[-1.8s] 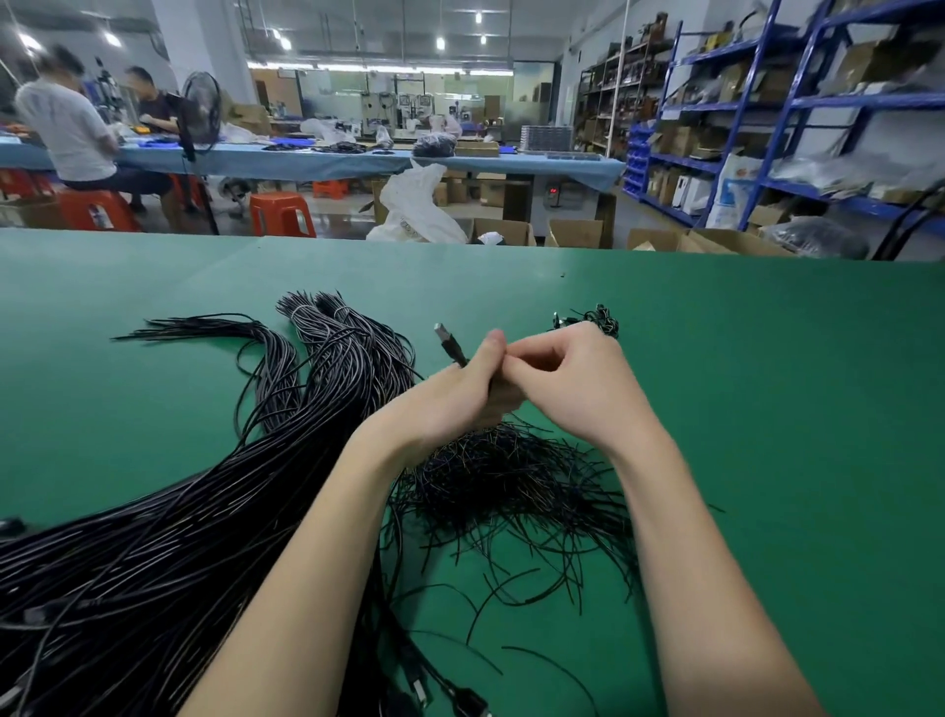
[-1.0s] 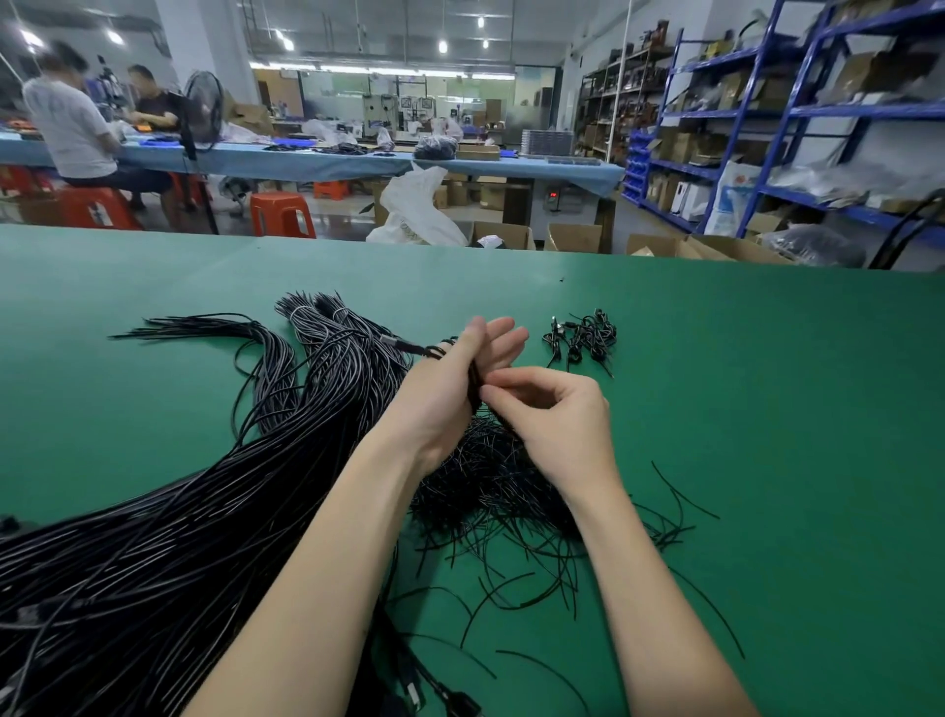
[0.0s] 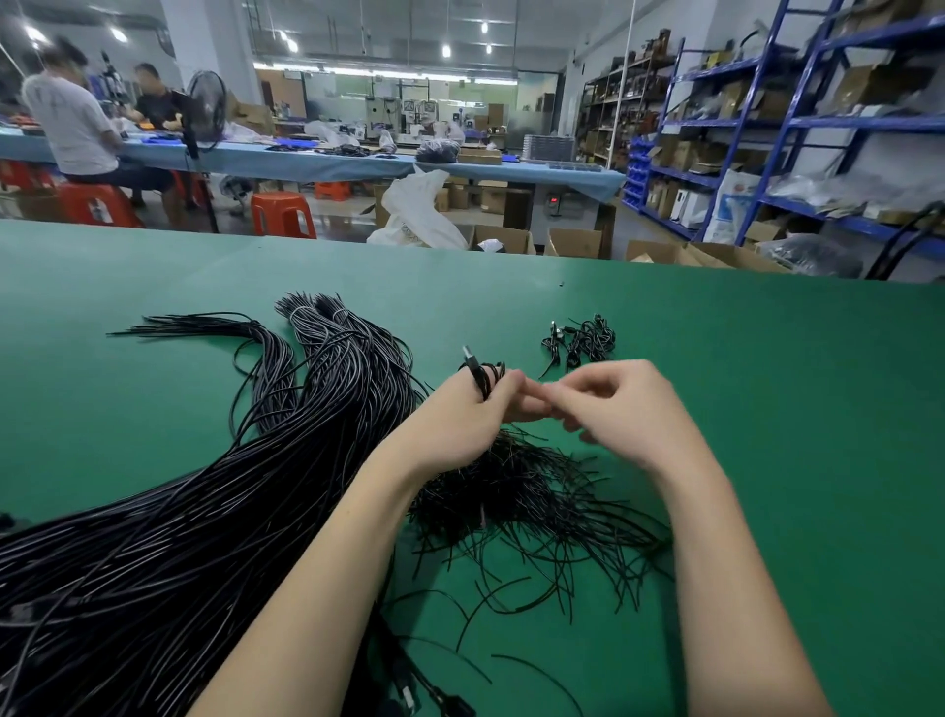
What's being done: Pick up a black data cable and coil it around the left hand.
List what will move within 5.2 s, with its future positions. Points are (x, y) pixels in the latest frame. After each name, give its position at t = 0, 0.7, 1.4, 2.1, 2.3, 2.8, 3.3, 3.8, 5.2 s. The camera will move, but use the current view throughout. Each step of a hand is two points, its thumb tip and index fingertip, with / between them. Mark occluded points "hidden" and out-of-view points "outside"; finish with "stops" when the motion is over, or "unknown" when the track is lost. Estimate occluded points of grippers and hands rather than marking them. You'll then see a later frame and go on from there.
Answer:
black USB data cable: (486, 381) (510, 416) (511, 402) (560, 404) (525, 393) (522, 396) (514, 408) (520, 415) (530, 429)
left hand: (519, 372)/(550, 401) (559, 439)/(552, 486) (556, 407)/(557, 438) (545, 385)/(556, 415) (521, 384)/(536, 396) (511, 366)/(522, 398) (508, 375)/(529, 397) (521, 386)/(524, 407) (544, 412)/(555, 431)
right hand: (535, 385)/(543, 400) (510, 394)/(505, 415) (504, 377)/(512, 383) (535, 361)/(543, 384) (533, 393)/(544, 379) (528, 382)/(521, 377) (527, 378)/(521, 377) (537, 382)/(538, 382) (529, 371)/(550, 420)

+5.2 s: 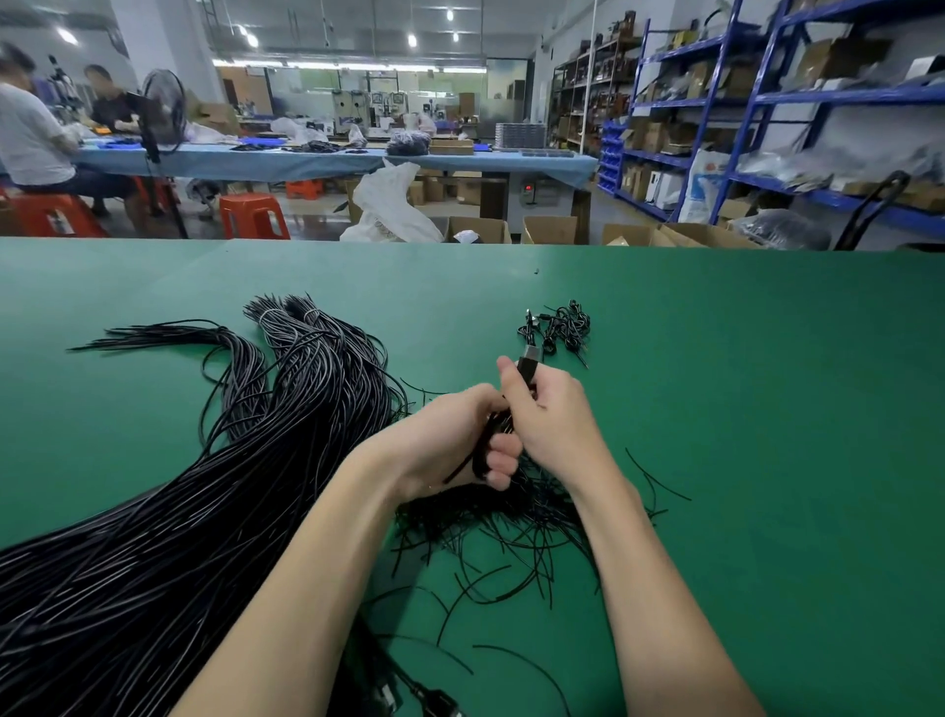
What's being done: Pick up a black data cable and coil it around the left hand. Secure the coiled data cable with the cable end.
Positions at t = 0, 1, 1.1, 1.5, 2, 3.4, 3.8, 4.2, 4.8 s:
black USB data cable: (502, 418) (520, 406) (502, 392) (459, 362) (459, 372) (506, 396) (504, 389) (487, 386) (535, 476)
left hand: (515, 400)/(528, 418) (512, 411)/(516, 430) (495, 398)/(503, 417) (456, 370)/(470, 393) (457, 380)/(468, 402) (500, 403)/(502, 423) (493, 375)/(488, 408) (485, 367)/(480, 386) (517, 460)/(515, 469)
right hand: (498, 361)/(522, 408) (515, 353)/(521, 402) (519, 348)/(512, 398) (493, 451)/(502, 457) (496, 449)/(504, 445) (495, 407)/(507, 416) (499, 403)/(495, 409) (503, 405)/(505, 404) (530, 479)/(532, 471)

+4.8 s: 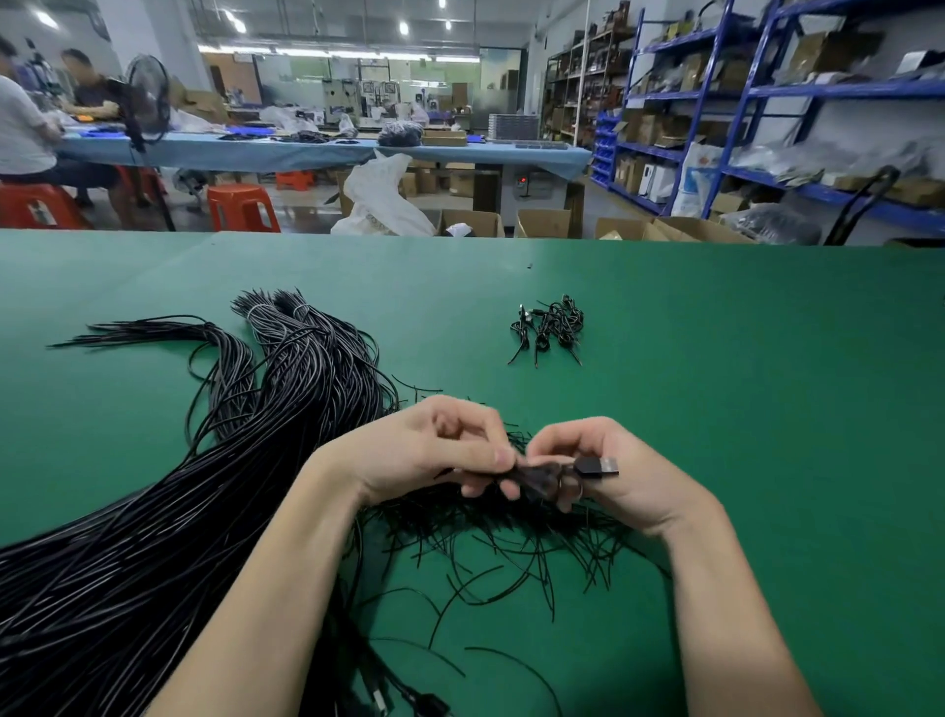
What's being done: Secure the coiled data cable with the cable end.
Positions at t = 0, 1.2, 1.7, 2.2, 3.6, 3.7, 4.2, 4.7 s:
black USB data cable: (529, 476) (494, 392) (493, 381) (496, 374) (514, 383) (517, 382) (510, 384) (507, 394)
black twist tie: hidden (493, 385) (493, 381) hidden hidden (519, 384) (511, 383) (516, 390)
left hand: (511, 460)/(509, 470) (498, 396)/(495, 390) (497, 393)/(494, 375) (498, 389)/(504, 370) (530, 402)/(500, 389) (518, 396)/(502, 385) (513, 396)/(522, 379) (518, 402)/(520, 377)
right hand: (524, 479)/(526, 471) (510, 399)/(503, 388) (494, 388)/(501, 392) (497, 372)/(503, 383) (510, 378)/(516, 388) (519, 376)/(520, 383) (512, 378)/(516, 384) (511, 374)/(512, 380)

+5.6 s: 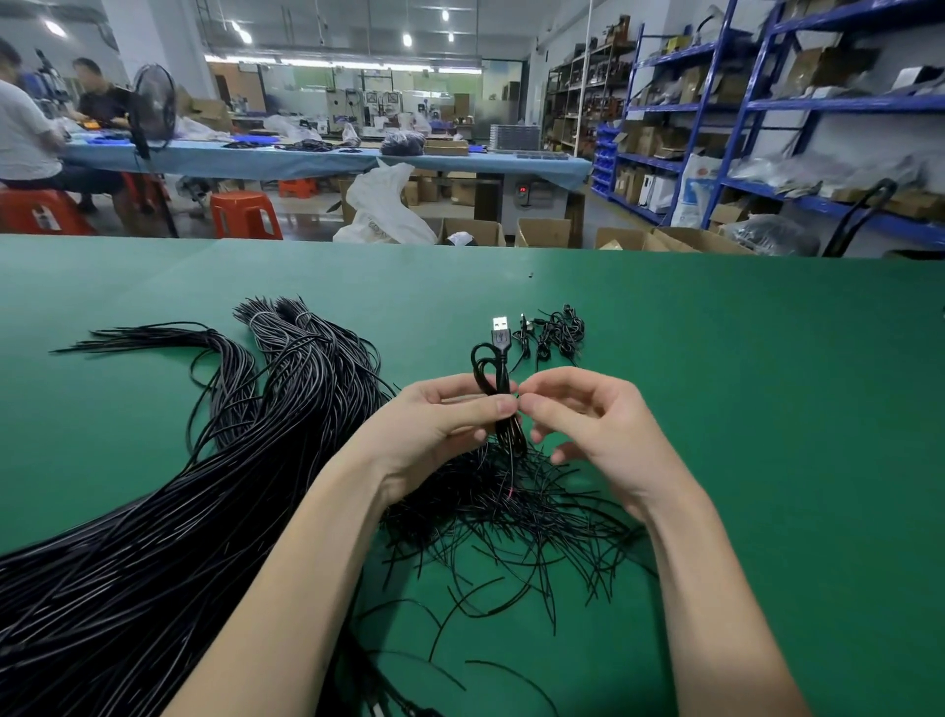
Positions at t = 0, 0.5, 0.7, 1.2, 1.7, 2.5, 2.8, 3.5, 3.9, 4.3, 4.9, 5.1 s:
black USB data cable: (503, 402) (496, 403) (493, 400) (491, 402) (498, 422) (489, 402) (486, 408) (495, 415) (476, 396) (493, 396) (478, 398) (488, 398)
black twist tie: (515, 396) (509, 400) (505, 398) (501, 397) (503, 431) (493, 399) (494, 399) (507, 420) (484, 396) (502, 403) (486, 396) (499, 407)
left hand: (517, 408)/(522, 390) (511, 404)/(483, 398) (505, 405)/(488, 396) (501, 405)/(498, 395) (493, 435)/(504, 409) (493, 411)/(504, 398) (495, 419)/(503, 402) (505, 424)/(500, 378) (480, 400)/(484, 391) (492, 404)/(499, 378) (485, 402)/(480, 387) (488, 406)/(486, 386)
right hand: (523, 401)/(520, 397) (512, 404)/(513, 404) (509, 403)/(508, 402) (509, 400)/(498, 398) (493, 444)/(485, 439) (496, 395)/(502, 398) (492, 396)/(498, 399) (504, 419)/(499, 418) (489, 405)/(491, 404) (495, 415)/(495, 413) (494, 391)/(492, 409) (492, 409)/(495, 413)

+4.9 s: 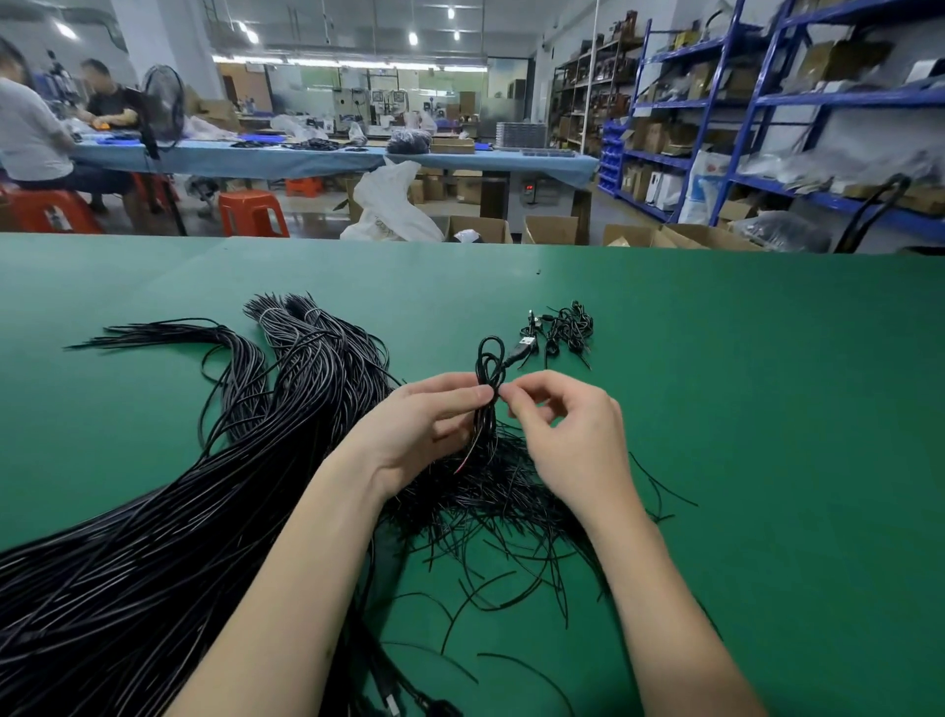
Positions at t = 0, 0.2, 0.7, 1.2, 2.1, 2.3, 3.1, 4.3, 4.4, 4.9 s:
black USB data cable: (489, 392) (502, 391) (495, 390) (483, 383) (476, 390) (498, 386) (497, 381) (479, 400) (481, 406) (500, 355)
left hand: (496, 396)/(490, 381) (499, 399)/(497, 380) (497, 396)/(493, 385) (482, 384)/(482, 386) (479, 395)/(486, 395) (499, 397)/(502, 388) (494, 386)/(485, 374) (494, 398)/(469, 355) (499, 399)/(475, 358) (475, 423)/(472, 407)
right hand: (504, 385)/(503, 403) (503, 403)/(506, 407) (509, 393)/(504, 399) (492, 396)/(494, 387) (486, 403)/(486, 392) (500, 379)/(505, 385) (501, 389)/(500, 398) (504, 415)/(500, 402) (499, 419)/(498, 411) (506, 360)/(514, 355)

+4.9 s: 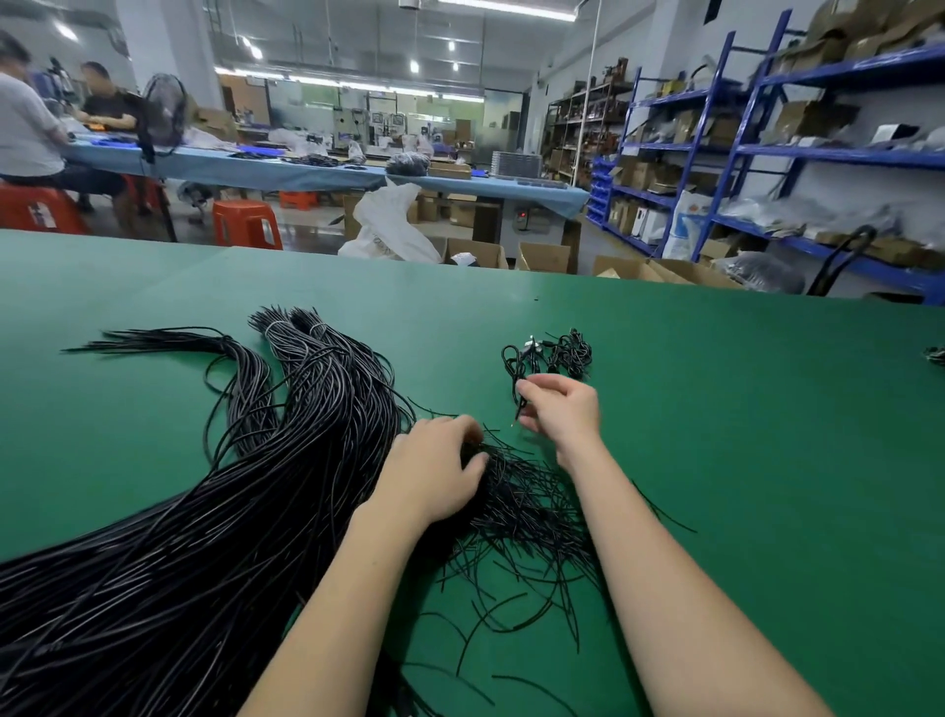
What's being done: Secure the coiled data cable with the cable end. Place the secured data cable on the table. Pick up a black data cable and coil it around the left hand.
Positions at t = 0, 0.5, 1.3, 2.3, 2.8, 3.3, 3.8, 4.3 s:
black USB data cable: (518, 380) (517, 355) (541, 366) stops
black USB data cable: hidden hidden hidden (419, 408) (471, 400) (545, 411) (525, 444) (477, 430)
left hand: (487, 445)/(483, 429) (489, 448)/(484, 445) (489, 455)/(486, 452) (420, 423)/(422, 427) (447, 387)/(449, 383) (558, 458)/(540, 381) (556, 401)/(562, 393) (441, 336)/(540, 355)
right hand: (515, 384)/(523, 380) (495, 376)/(503, 355) (505, 378)/(510, 367) (491, 458)/(481, 447) (477, 431)/(480, 407) (604, 385)/(550, 412) (521, 439)/(521, 441) (491, 446)/(498, 492)

